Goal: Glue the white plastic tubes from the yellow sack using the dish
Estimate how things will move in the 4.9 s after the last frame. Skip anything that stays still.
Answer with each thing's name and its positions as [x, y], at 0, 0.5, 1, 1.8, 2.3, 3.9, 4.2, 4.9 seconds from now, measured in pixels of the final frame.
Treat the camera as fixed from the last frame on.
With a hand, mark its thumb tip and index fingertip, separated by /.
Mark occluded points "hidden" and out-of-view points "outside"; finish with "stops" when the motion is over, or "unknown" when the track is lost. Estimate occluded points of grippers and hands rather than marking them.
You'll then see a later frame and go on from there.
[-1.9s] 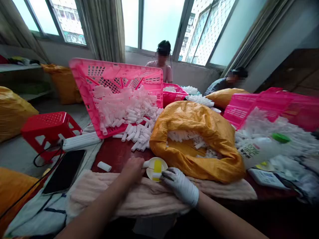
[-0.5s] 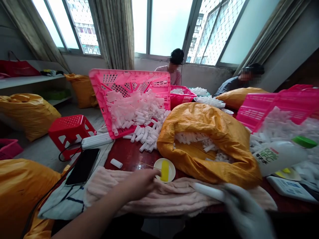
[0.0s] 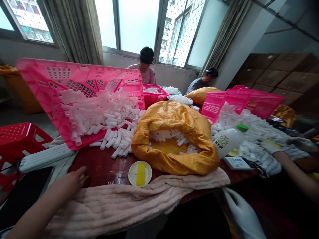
white plastic outer tube: [103, 175] [124, 170] [126, 170] [125, 171] [126, 171] hidden hidden hidden
white plastic outer tube: hidden hidden hidden hidden hidden [116, 160] [123, 170] [125, 171]
left hand: [88, 176]/[91, 171] [125, 171]/[125, 172] [128, 172]/[125, 173] [128, 173]/[125, 173] [130, 173]/[129, 170] [115, 163]/[117, 159] [122, 174]/[122, 173] [126, 175]/[124, 176]
right hand: [217, 179]/[213, 176] [178, 142]/[176, 136] [149, 166]/[142, 163] [149, 177]/[143, 173] [147, 168]/[144, 162] [193, 152]/[191, 150] unknown

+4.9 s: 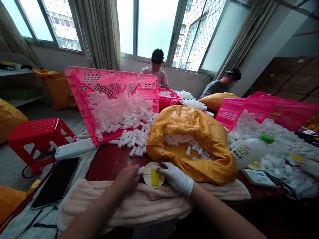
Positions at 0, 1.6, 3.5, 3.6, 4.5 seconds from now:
right hand: [162, 171]/[155, 167] [164, 170]/[163, 162] unknown

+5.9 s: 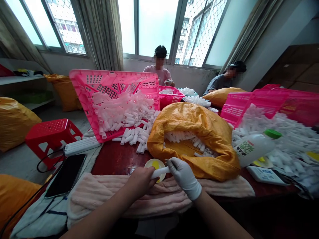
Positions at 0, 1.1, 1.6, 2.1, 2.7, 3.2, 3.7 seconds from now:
white plastic outer tube: hidden hidden [141, 165] [143, 165] [143, 166] [143, 166] [152, 179]
white plastic inner tube: hidden hidden hidden [157, 161] [156, 168] [153, 174] [161, 176]
left hand: [157, 178]/[153, 176] [138, 150]/[139, 150] [141, 167]/[140, 168] [144, 168]/[141, 168] [144, 168]/[141, 169] [144, 169]/[142, 167] [156, 185]/[156, 182]

